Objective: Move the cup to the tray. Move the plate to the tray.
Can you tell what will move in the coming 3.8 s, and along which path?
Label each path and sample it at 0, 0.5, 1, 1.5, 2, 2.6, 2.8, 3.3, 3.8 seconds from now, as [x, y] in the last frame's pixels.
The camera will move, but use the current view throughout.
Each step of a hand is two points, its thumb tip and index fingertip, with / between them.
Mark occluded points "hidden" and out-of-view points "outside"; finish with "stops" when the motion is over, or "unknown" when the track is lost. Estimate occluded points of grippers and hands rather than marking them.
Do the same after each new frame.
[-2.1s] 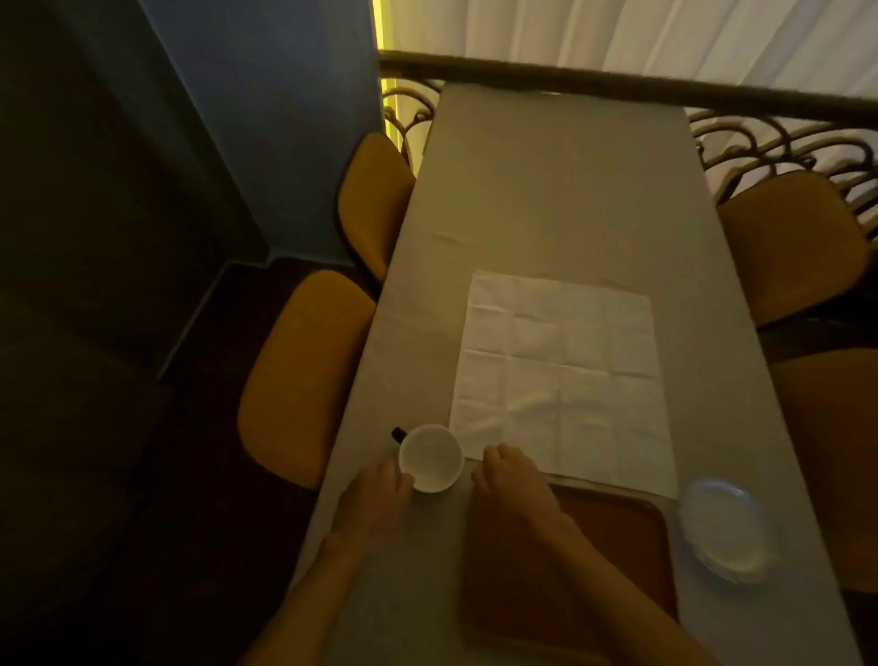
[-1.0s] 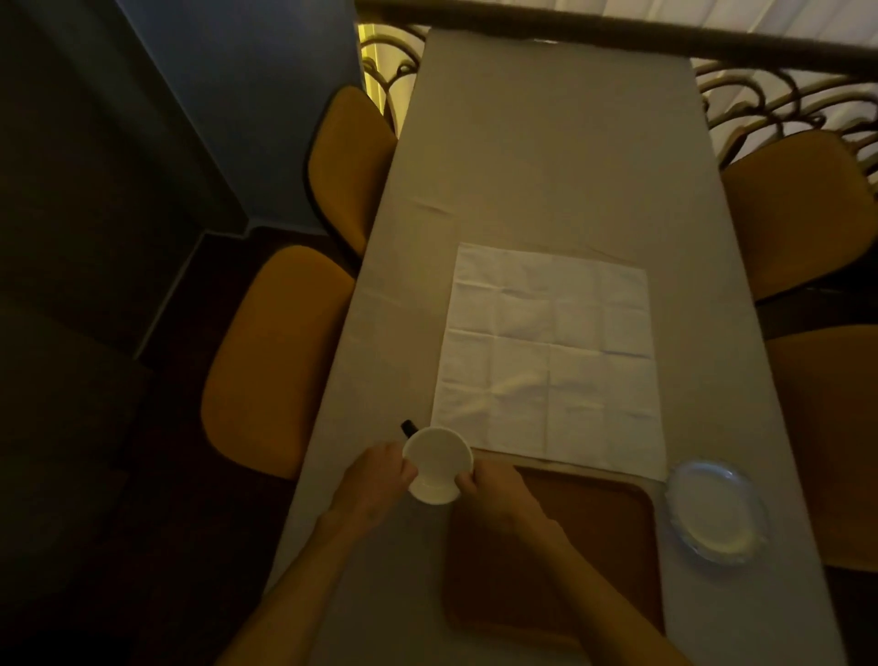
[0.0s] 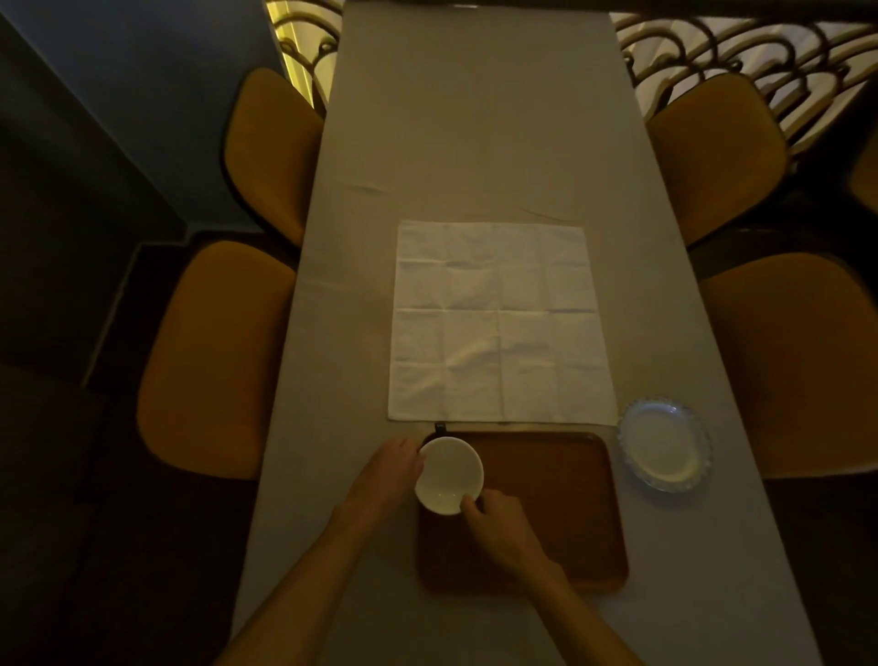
left hand: [420, 449]/[419, 457] [410, 474]/[405, 493] [407, 473]/[403, 492] [412, 480]/[401, 492] [499, 514]/[486, 516] [611, 482]/[600, 488] [619, 468]/[611, 471] [632, 424]/[615, 430] [627, 424]/[613, 432]
right hand: [460, 498]/[464, 521] [474, 482]/[476, 501] [479, 478]/[482, 500] [522, 484]/[531, 489] [586, 526]/[595, 518] [719, 508]/[728, 510] [728, 491]/[741, 495] [715, 452]/[718, 453] [707, 462]/[693, 457]

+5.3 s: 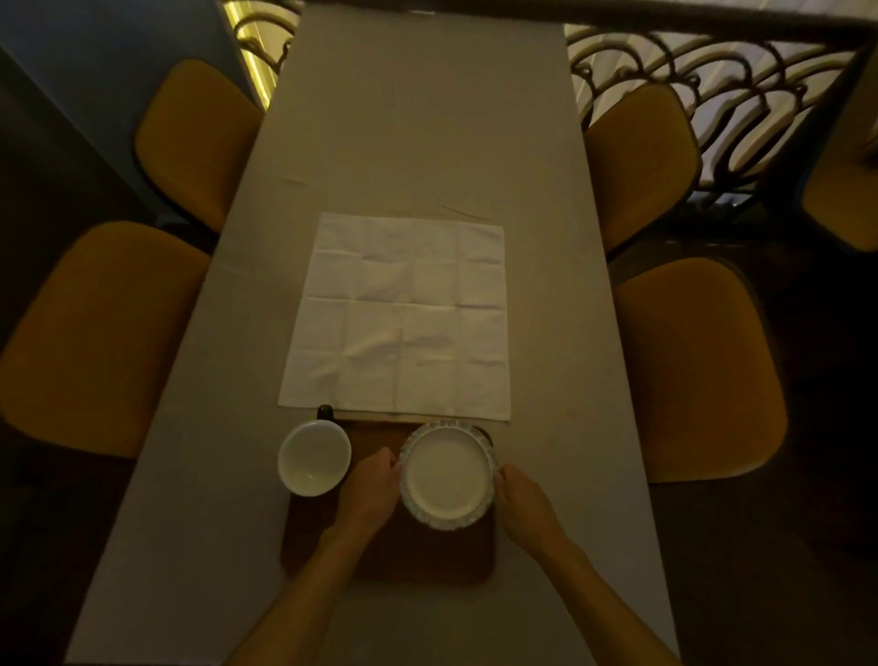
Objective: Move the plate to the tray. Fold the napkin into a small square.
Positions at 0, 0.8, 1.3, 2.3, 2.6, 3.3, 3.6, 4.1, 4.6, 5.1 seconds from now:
white plate with patterned rim: [447, 475] [453, 472] [453, 471] [460, 457] stops
left hand: [402, 461]/[395, 479] [408, 455]/[404, 473] [404, 465]/[404, 487] [376, 448]/[368, 469] [342, 420]/[332, 439] [317, 277]/[306, 284] [334, 254]/[323, 259] [348, 219]/[345, 224] [340, 220]/[335, 219] [329, 199]/[326, 200]
right hand: [495, 471]/[495, 495] [498, 468]/[497, 489] [500, 476]/[497, 496] [524, 457]/[537, 468] [495, 431]/[506, 437] [442, 300]/[452, 305] [450, 275]/[458, 278] [476, 240]/[483, 238] [488, 230]/[496, 228] [499, 214]/[503, 213]

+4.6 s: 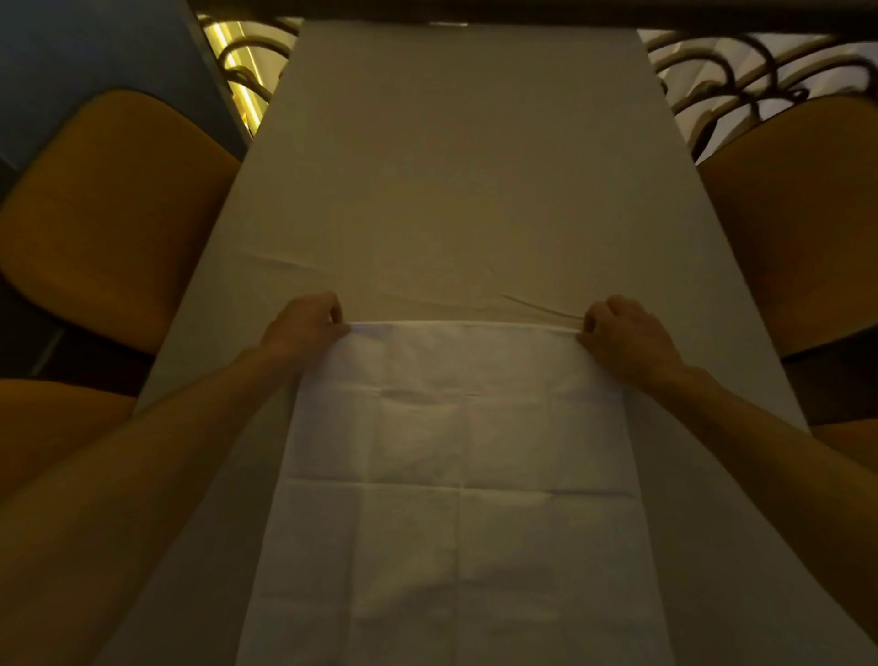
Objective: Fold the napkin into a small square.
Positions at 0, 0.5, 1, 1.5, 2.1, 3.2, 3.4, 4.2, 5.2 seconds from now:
white cloth napkin: [458, 489] [462, 487] [477, 457] [472, 549] [472, 565] [471, 547] [471, 547] [472, 538] [474, 537]
left hand: [346, 327]/[338, 325] [327, 303]/[321, 306] [290, 240]/[291, 236] [248, 415]/[249, 412] [256, 633]/[259, 616] [270, 600]/[225, 649] [267, 497]/[268, 496] [329, 424]/[326, 422] [463, 429]/[459, 419]
right hand: [583, 335]/[594, 329] [611, 317]/[621, 318] [686, 257]/[697, 256] [717, 464]/[727, 464] [691, 624]/[696, 625] [679, 636]/[668, 635] [655, 547]/[642, 532] [608, 448]/[612, 442] [480, 592]/[506, 605]

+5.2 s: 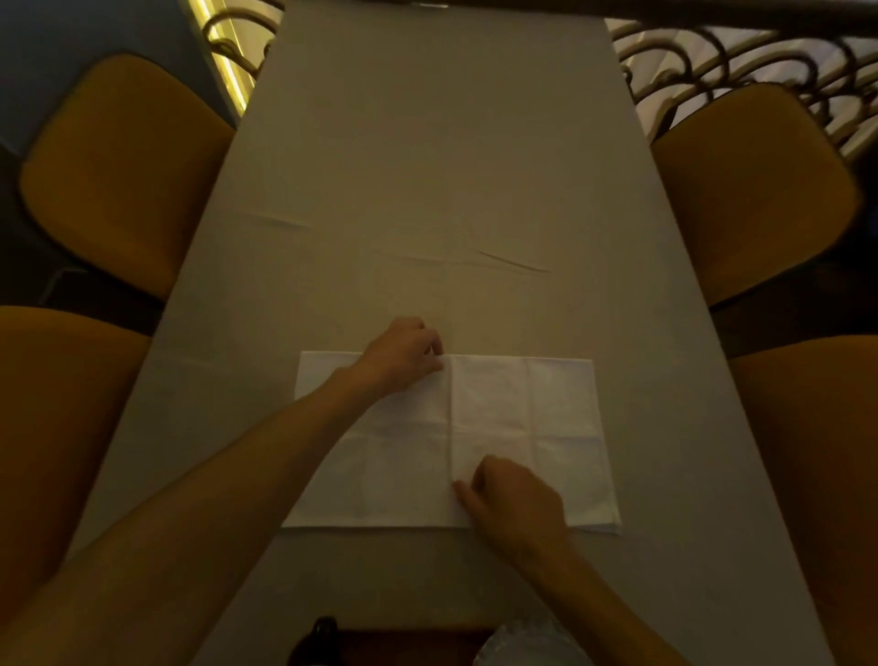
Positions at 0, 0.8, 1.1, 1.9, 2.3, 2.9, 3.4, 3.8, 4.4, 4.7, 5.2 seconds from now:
white cloth napkin: [451, 438] [452, 441] [452, 440] [454, 440] [461, 430] [489, 390] [486, 395] [466, 458] [420, 434] [416, 360] [458, 372]
left hand: [442, 358]/[439, 352] [461, 354]/[465, 347] [441, 363]/[465, 360] [438, 354]/[449, 350] [431, 333]/[436, 329] [404, 296]/[409, 292] [370, 277]/[373, 279] [357, 353]/[358, 359] [467, 303]/[481, 294] [459, 256]/[481, 215] [356, 355]/[347, 368]
right hand: [456, 477]/[477, 489] [440, 504]/[462, 512] [443, 508]/[457, 521] [476, 539]/[480, 539] [536, 483]/[541, 500] [610, 347]/[605, 349] [616, 311]/[608, 319] [583, 378]/[573, 389] [468, 337]/[464, 263] [444, 269]/[468, 283] [530, 260]/[522, 283]

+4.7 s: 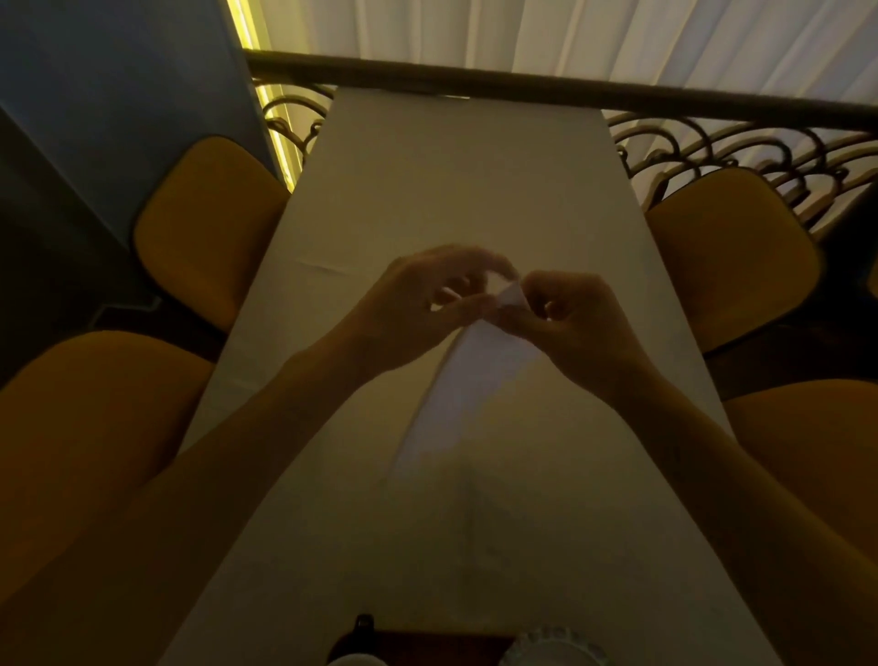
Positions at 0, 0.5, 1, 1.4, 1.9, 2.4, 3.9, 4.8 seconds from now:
white cloth napkin: [469, 373] [497, 386] [478, 450] [470, 486] [465, 442] [462, 472] [475, 476] [490, 459]
left hand: [502, 299]/[518, 272] [414, 374]/[403, 386] [382, 401]/[389, 409] [407, 416]/[406, 419] [404, 379]/[405, 373] [385, 491]/[390, 481] [444, 493]/[458, 463] [433, 486]/[434, 439]
right hand: [488, 309]/[505, 319] [553, 304]/[546, 320] [595, 404]/[585, 423] [544, 425]/[542, 434] [538, 387]/[536, 389] [541, 503]/[545, 499] [521, 459]/[533, 450] [552, 444]/[558, 448]

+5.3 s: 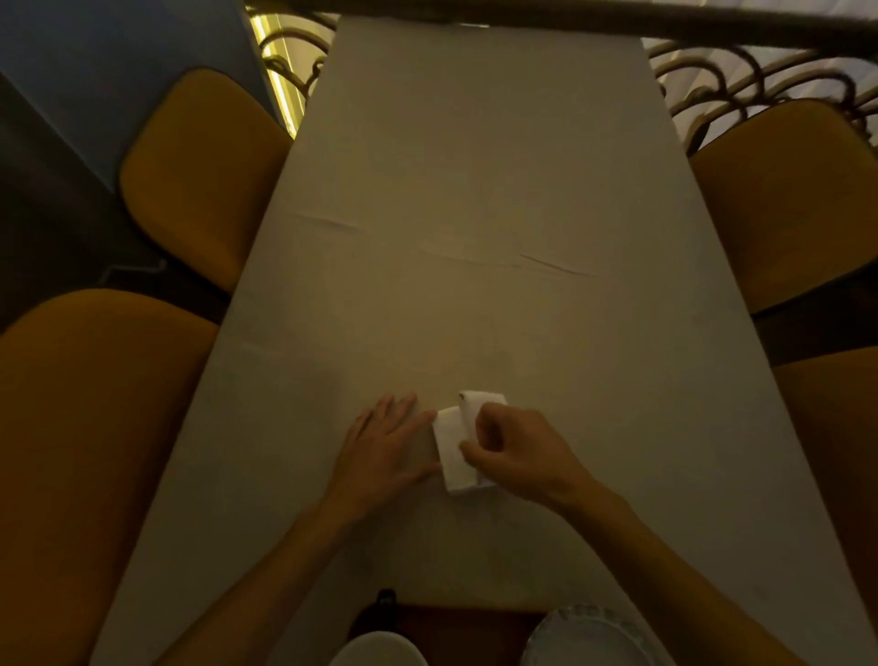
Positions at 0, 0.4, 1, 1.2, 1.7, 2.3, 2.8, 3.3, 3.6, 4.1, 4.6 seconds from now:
white cloth napkin: [466, 437] [471, 427] [474, 442] [479, 444] [488, 470] [490, 466] [490, 466] [490, 466] [492, 466] [491, 468] [497, 472]
left hand: [439, 464]/[430, 404] [425, 418]/[432, 399] [445, 436]/[463, 406] [452, 432]/[457, 413] [456, 484]/[456, 456] [479, 474]/[475, 431] [465, 480]/[464, 430] [441, 453]/[433, 438] [460, 449]/[446, 460] [458, 459]/[444, 467] [464, 465]/[451, 478]
right hand: [464, 444]/[491, 449] [440, 451]/[449, 454] [489, 500]/[486, 452] [514, 468]/[519, 446] [521, 426]/[526, 439] [502, 463]/[503, 424] [506, 475]/[508, 428] [541, 466]/[553, 440] [515, 452]/[536, 474] [510, 460]/[538, 466] [517, 461]/[537, 474]

